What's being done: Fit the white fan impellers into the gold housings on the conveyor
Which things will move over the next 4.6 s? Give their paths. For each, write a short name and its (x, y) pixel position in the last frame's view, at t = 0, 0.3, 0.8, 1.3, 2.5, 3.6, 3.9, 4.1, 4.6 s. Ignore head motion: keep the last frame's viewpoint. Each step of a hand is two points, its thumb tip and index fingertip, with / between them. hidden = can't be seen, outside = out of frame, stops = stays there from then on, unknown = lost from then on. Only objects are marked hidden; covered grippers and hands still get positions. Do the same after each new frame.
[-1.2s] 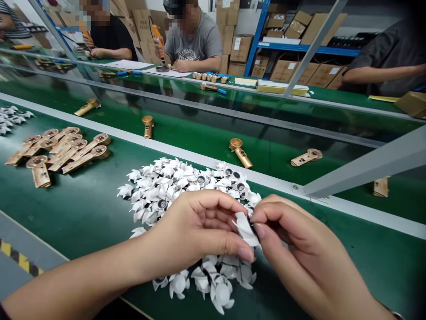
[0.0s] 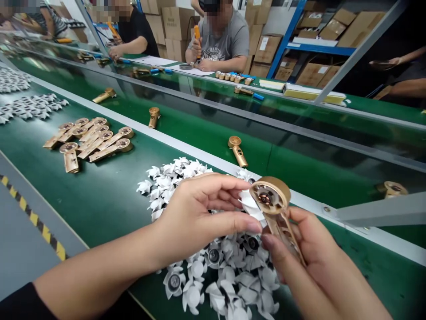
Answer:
gold fan housing: (277, 212) (272, 211) (260, 210) (297, 169) (219, 138) stops
gold fan housing: (394, 189) (394, 189) (394, 189) (394, 189) (394, 189) (286, 160) (298, 167) (288, 201) (281, 210)
white fan impeller: hidden hidden hidden hidden (293, 246) (260, 205) (259, 200) (258, 199) (256, 206)
left hand: (258, 231)/(257, 193) (256, 228)/(252, 196) (257, 220)/(249, 190) (231, 163)/(241, 158) (313, 285)/(298, 233) (272, 223)/(255, 195) (266, 224)/(255, 191) (263, 225)/(253, 189) (265, 231)/(258, 197)
right hand: (268, 237)/(267, 224) (265, 234)/(263, 227) (266, 246)/(265, 222) (297, 179)/(305, 179) (316, 255)/(314, 271) (280, 158)/(286, 157) (282, 176)/(284, 193) (274, 215)/(277, 239) (263, 226)/(268, 242)

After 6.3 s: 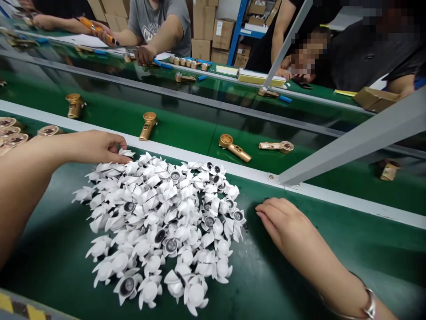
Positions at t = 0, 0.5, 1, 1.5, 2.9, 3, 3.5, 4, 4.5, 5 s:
gold fan housing: (276, 146) (276, 146) (276, 146) (276, 146) (197, 218) (199, 219) (195, 224) (199, 226) (244, 148) (245, 147)
white fan impeller: hidden hidden (192, 210) (199, 216) (169, 210) (170, 208) (166, 210) (170, 224) hidden hidden
white fan impeller: (126, 154) (106, 142) (100, 146) stops
left hand: (139, 156)/(127, 154) (111, 142)/(99, 134) (195, 227)/(198, 197) (201, 244)/(201, 203) (174, 239)/(179, 189) (174, 236)/(178, 188) (174, 235)/(180, 190) (180, 248)/(182, 201) (150, 155)/(153, 146) (128, 139)/(123, 131)
right hand: (262, 214)/(256, 213) (260, 207)/(261, 216) (228, 208)/(226, 218) (216, 218)/(213, 229) (198, 234)/(187, 180) (202, 233)/(189, 181) (197, 228)/(187, 179) (209, 237)/(186, 190) (235, 142)/(241, 131) (258, 213)/(253, 213)

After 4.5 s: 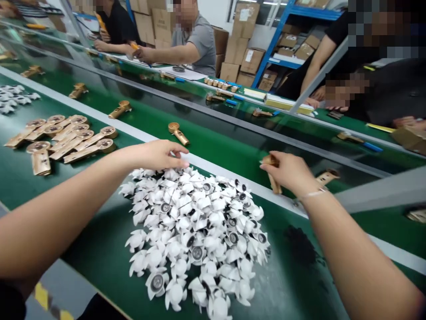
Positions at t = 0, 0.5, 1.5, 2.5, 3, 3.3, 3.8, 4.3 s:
gold fan housing: (272, 171) (154, 120) stops
gold fan housing: (326, 178) (326, 178) (326, 178) (275, 165) (251, 196) stops
white fan impeller: hidden hidden (258, 246) (234, 213) (226, 199) (220, 196) (215, 193) (213, 193)
left hand: (190, 165)/(189, 156) (174, 148)/(168, 140) (267, 281)/(252, 228) (238, 235)/(235, 199) (233, 229)/(220, 182) (232, 222)/(216, 193) (232, 212)/(215, 193) (231, 209)/(215, 192)
right hand: (263, 164)/(270, 154) (285, 241)/(278, 240) (264, 239)/(261, 244) (274, 170)/(279, 172) (253, 219)/(254, 212) (256, 220)/(252, 196) (254, 226)/(252, 202) (257, 225)/(252, 203)

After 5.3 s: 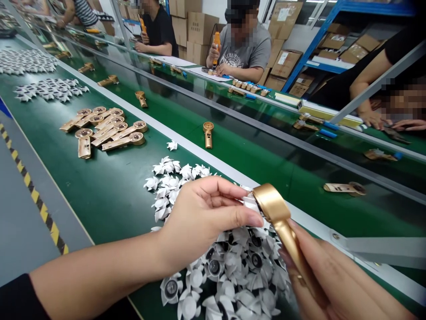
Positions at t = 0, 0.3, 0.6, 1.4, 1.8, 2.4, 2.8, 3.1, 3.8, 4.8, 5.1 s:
gold fan housing: (282, 227) (287, 228) (287, 230) (279, 236) (319, 185) (209, 130) stops
gold fan housing: (345, 188) (345, 188) (345, 188) (345, 188) (345, 188) (345, 188) (345, 188) (345, 188) (345, 188) (285, 180) (287, 236)
white fan impeller: (172, 145) (172, 145) (172, 145) (172, 145) (174, 143) (174, 143) (220, 166) (268, 235) (261, 229) (231, 176) (260, 231)
white fan impeller: (252, 205) (252, 206) (251, 206) (265, 226) (323, 181) (212, 121) stops
left hand: (265, 222)/(248, 197) (267, 223)/(249, 200) (269, 229)/(248, 201) (288, 259)/(281, 206) (188, 143)/(174, 140) (190, 153)/(173, 146) (233, 162)/(223, 155) (287, 287)/(269, 222) (279, 264)/(256, 215) (241, 187)/(234, 166) (264, 273)/(267, 213)
right hand: (290, 264)/(283, 225) (300, 270)/(288, 228) (288, 269)/(283, 223) (273, 256)/(279, 211) (302, 183)/(310, 182) (326, 270)/(314, 267) (306, 243)/(305, 252) (289, 230)/(283, 242) (273, 240)/(268, 241) (278, 186)/(295, 155) (256, 249)/(271, 169)

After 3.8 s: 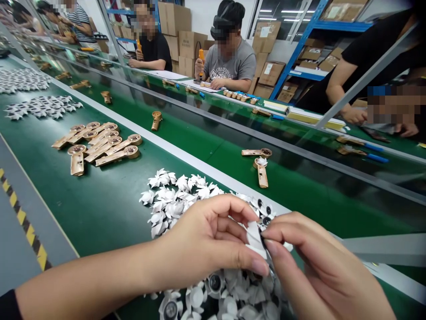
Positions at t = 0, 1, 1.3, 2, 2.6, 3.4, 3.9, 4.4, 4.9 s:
gold fan housing: (256, 153) (272, 185) (271, 248) hidden hidden (293, 194) (273, 176) stops
white fan impeller: (256, 240) (213, 180) (246, 244) hidden hidden hidden hidden hidden hidden
white fan impeller: hidden hidden hidden hidden hidden (166, 177) (186, 191) (219, 215) (288, 266)
left hand: (274, 276)/(251, 226) (233, 201)/(226, 179) (260, 287)/(259, 225) (257, 290)/(269, 225) (249, 298)/(255, 269) (169, 177)/(174, 171) unknown
right hand: (269, 250)/(263, 252) (271, 194)/(284, 163) (253, 261)/(260, 180) (236, 268)/(242, 140) (231, 250)/(184, 143) (274, 160)/(279, 161) (318, 267)/(307, 264) (315, 259)/(311, 269) (307, 269)/(301, 274)

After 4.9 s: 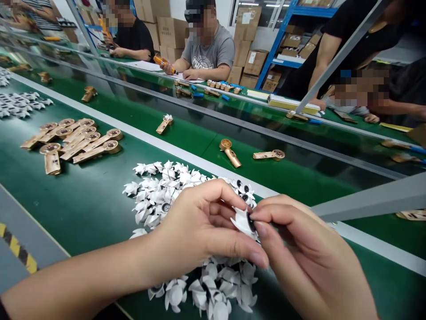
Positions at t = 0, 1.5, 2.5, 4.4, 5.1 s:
gold fan housing: (268, 155) (263, 151) (253, 220) (273, 168) (273, 168)
white fan impeller: (245, 222) (222, 185) (245, 205) (263, 161) (263, 161)
left hand: (260, 273)/(239, 215) (219, 182)/(217, 162) (236, 230)/(235, 188) unknown
right hand: (261, 223)/(254, 226) (269, 158)/(274, 145) (258, 220)/(247, 185) (283, 267)/(280, 277) (264, 236)/(263, 249)

